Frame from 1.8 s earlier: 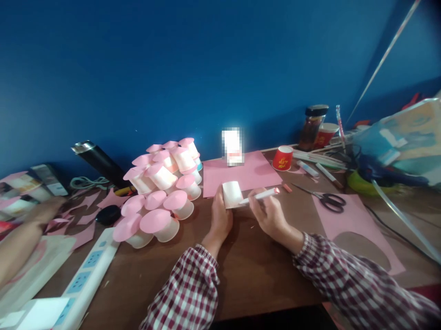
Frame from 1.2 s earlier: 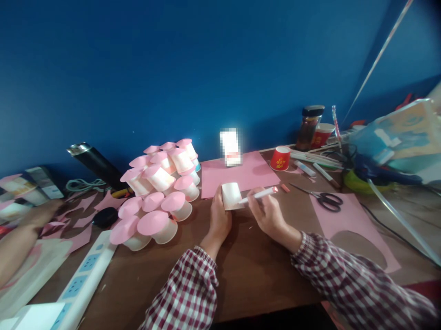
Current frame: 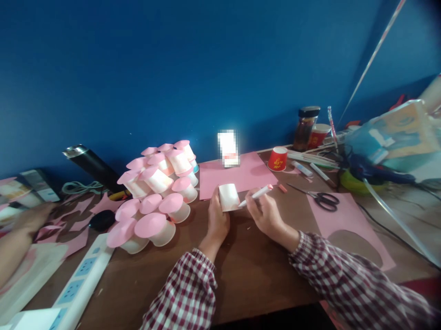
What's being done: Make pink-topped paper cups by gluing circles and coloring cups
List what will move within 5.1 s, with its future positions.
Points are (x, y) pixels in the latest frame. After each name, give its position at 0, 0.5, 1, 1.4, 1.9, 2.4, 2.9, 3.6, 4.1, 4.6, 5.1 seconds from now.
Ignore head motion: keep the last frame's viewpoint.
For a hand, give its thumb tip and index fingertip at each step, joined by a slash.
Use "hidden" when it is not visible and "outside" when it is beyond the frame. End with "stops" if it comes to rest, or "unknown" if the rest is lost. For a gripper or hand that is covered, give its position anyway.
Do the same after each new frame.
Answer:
white paper cup: (229, 197) (229, 198) (230, 198) (230, 197) (230, 196) (235, 192) (230, 190) (233, 192) (235, 194) (219, 188) (228, 192)
white marker with pink tip: (257, 194) (257, 194) (259, 192) (266, 191) (252, 197) (257, 193) (251, 195) (253, 196) (254, 198) (265, 191) (259, 202)
left hand: (232, 202)/(224, 187) (232, 201)/(225, 187) (237, 202)/(226, 187) (227, 202)/(219, 186) (236, 203)/(218, 185) (231, 202)/(223, 183) (237, 203)/(212, 182) (229, 202)/(208, 182) (239, 205)/(225, 185) (214, 192)/(218, 188) (218, 188)/(228, 187)
right hand: (249, 197)/(248, 200) (249, 196)/(248, 200) (250, 195)/(250, 198) (256, 190)/(251, 190) (245, 198)/(244, 189) (249, 191)/(247, 183) (240, 199)/(244, 183) unknown

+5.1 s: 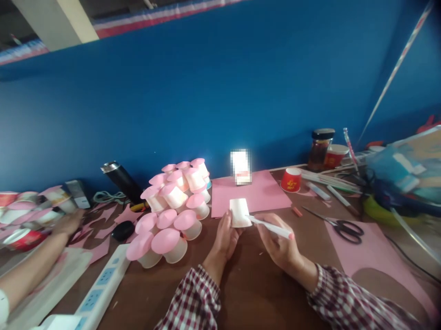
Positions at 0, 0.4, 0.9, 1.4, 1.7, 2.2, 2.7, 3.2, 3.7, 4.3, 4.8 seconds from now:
white paper cup: (240, 213) (244, 215) (244, 216) (244, 216) (244, 217) (244, 216) (244, 217) (246, 218) (246, 218) (246, 220) (242, 218)
white marker with pink tip: (271, 227) (271, 225) (270, 226) (270, 226) (270, 225) (269, 225) (269, 224) (272, 221) (275, 218) stops
left hand: (230, 208)/(240, 207) (237, 213)/(245, 213) (238, 214)/(245, 216) (237, 213)/(245, 216) (238, 214)/(245, 217) (238, 214)/(246, 215) (240, 214)/(248, 213) (240, 215)/(247, 210) (240, 215)/(247, 210) (238, 216)/(246, 212) (233, 212)/(245, 211)
right hand: (261, 224)/(255, 220) (260, 224)/(255, 219) (260, 225)/(256, 222) (260, 225)/(256, 223) (260, 225)/(256, 222) (259, 225)/(254, 222) (260, 223)/(256, 223) (262, 220)/(257, 219) (265, 217)/(261, 217) (270, 212)/(265, 215) (268, 214)/(262, 213)

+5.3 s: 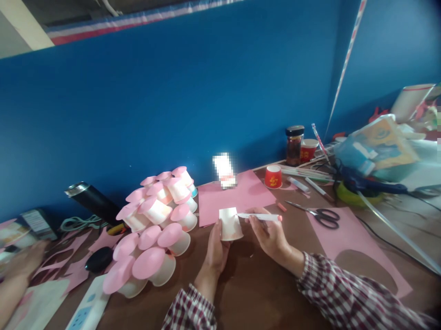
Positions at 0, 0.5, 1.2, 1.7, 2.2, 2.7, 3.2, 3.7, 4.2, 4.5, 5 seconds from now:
white marker with pink tip: (260, 216) (260, 216) (259, 217) (260, 216) (261, 216) (261, 216) (260, 216) (259, 218) (261, 220) (258, 229) (257, 228)
right hand: (251, 216)/(245, 216) (251, 216)/(246, 217) (250, 217)/(245, 217) (251, 216)/(247, 219) (251, 216)/(247, 218) (250, 217)/(245, 217) (251, 216)/(245, 214) (249, 218)/(244, 218) (251, 220)/(245, 218) (246, 229)/(240, 225) (246, 228)/(241, 223)

